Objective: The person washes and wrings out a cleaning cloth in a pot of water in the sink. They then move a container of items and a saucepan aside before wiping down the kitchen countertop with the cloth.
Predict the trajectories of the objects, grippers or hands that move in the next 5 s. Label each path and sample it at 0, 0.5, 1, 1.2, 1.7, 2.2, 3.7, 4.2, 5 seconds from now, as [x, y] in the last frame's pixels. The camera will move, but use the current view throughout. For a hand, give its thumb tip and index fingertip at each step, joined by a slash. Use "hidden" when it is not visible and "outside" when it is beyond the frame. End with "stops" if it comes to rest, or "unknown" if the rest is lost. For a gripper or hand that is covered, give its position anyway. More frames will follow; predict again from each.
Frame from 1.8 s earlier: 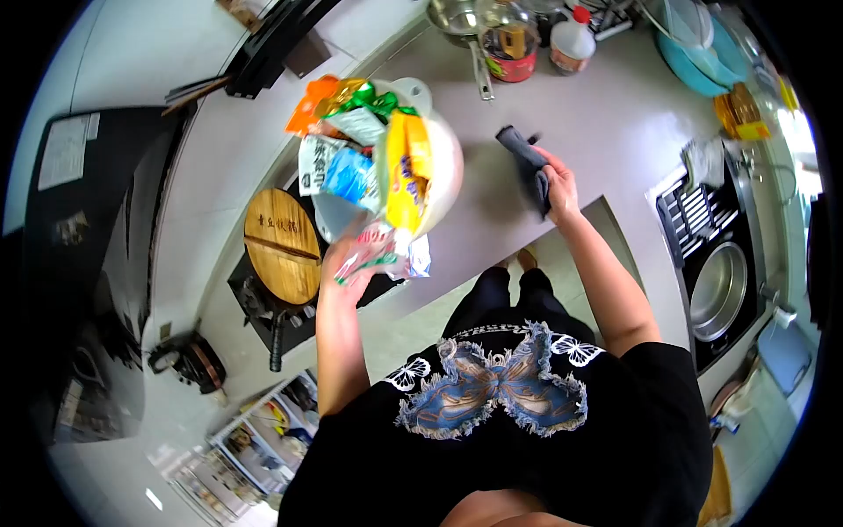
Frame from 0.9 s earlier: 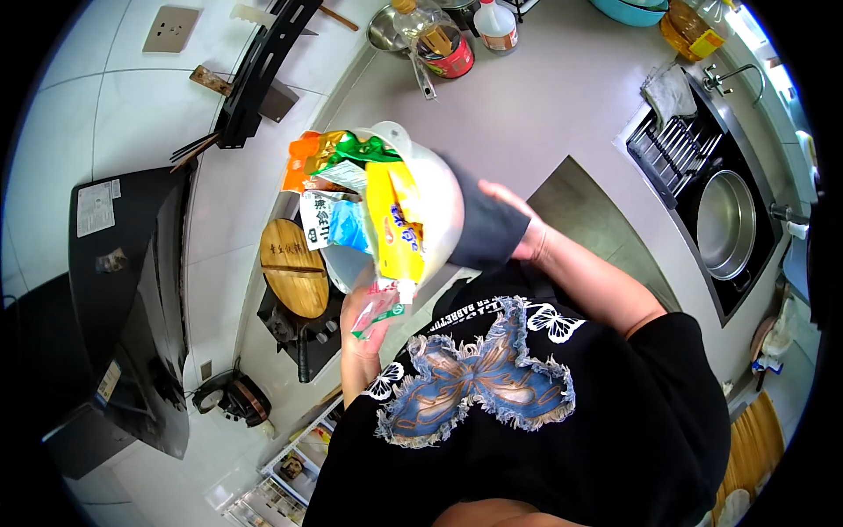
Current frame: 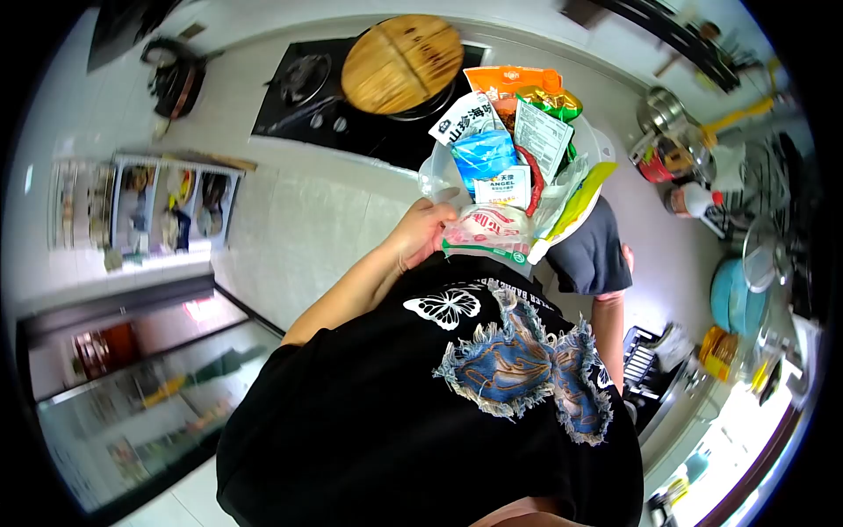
plastic container of food packets: [514, 169] [404, 194] [309, 195] [298, 159] [307, 107] [314, 93] stops
dark gray cleaning cloth: [587, 250] [592, 231] [587, 233] [600, 253] [625, 307] [622, 297] [655, 210] [620, 134] [669, 192]
left hand: [453, 212]/[462, 198] [387, 257]/[396, 247] [316, 244]/[332, 239] [306, 201]/[316, 194] [322, 130]/[326, 124] [321, 134]/[334, 143] [668, 242]/[670, 206] [639, 132]/[628, 109] [679, 214]/[687, 201]
right hand: [626, 246]/[600, 226] [625, 226]/[603, 210] [618, 228]/[598, 212] [632, 252]/[613, 232] [654, 315]/[644, 294] [646, 302]/[635, 285] [689, 255]/[702, 248] stops

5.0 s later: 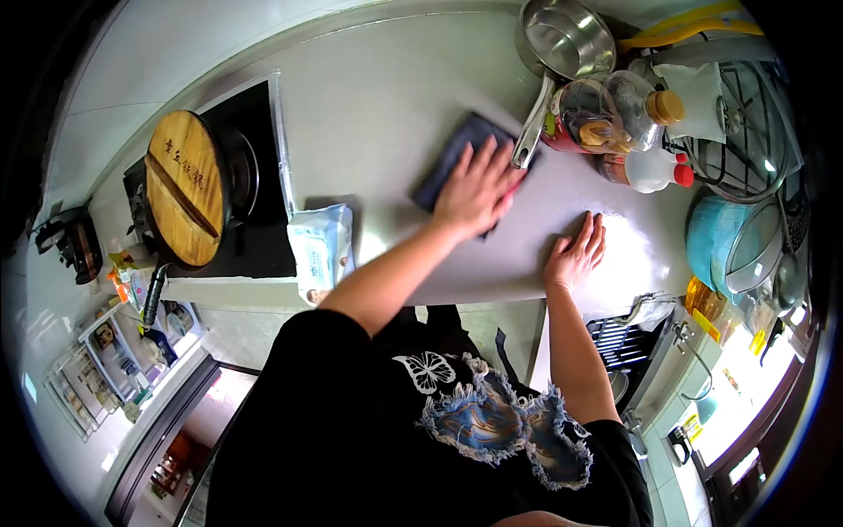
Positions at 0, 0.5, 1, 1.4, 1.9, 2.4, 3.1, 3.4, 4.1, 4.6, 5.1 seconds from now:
dark gray cleaning cloth: [474, 171] [354, 113] [466, 72] [480, 250] [350, 82] [437, 215] [428, 248] stops
steel saucepan: [566, 42] [566, 42] [566, 42] [566, 42] [566, 42] [566, 42] [566, 42] [558, 40] [513, 216] [642, 286] [657, 281]
left hand: [511, 196]/[523, 164] [385, 89]/[346, 68] [506, 77]/[505, 42] [512, 282]/[528, 253] [383, 61]/[352, 39] [474, 234]/[476, 193] [456, 271]/[468, 236] stops
right hand: [570, 240]/[593, 214] [570, 240]/[592, 214] [572, 239]/[593, 212] [571, 240]/[592, 214] [571, 239]/[592, 214] [571, 239]/[594, 215] [530, 114]/[529, 117] [510, 111]/[516, 115] [497, 345]/[499, 338] [581, 352]/[581, 349] [602, 337]/[602, 336]

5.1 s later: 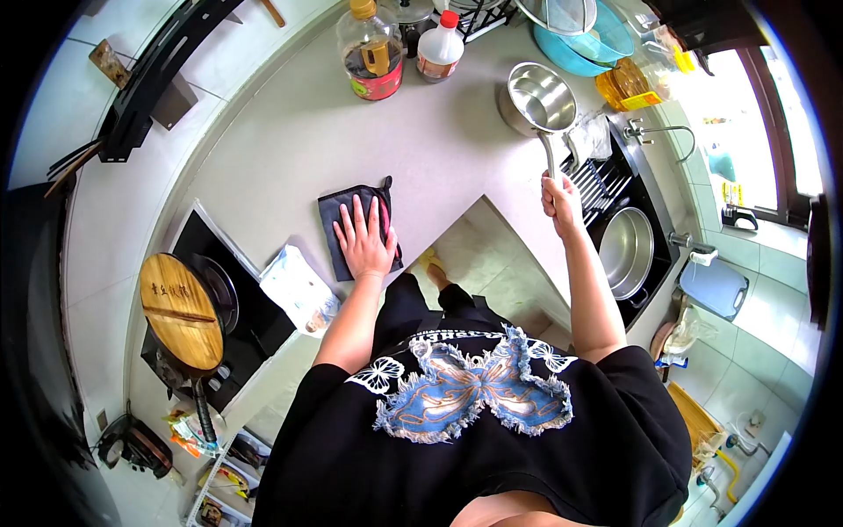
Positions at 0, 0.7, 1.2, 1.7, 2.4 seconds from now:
dark gray cleaning cloth: [358, 231] [358, 231] [337, 225] [302, 84] [304, 99]
left hand: [391, 228]/[374, 198] [388, 229]/[372, 198] [359, 213]/[334, 189] [322, 72]/[316, 51] [329, 90]/[329, 69]
right hand: [543, 179]/[544, 179] [558, 164]/[560, 161] [442, 145]/[453, 117] stops

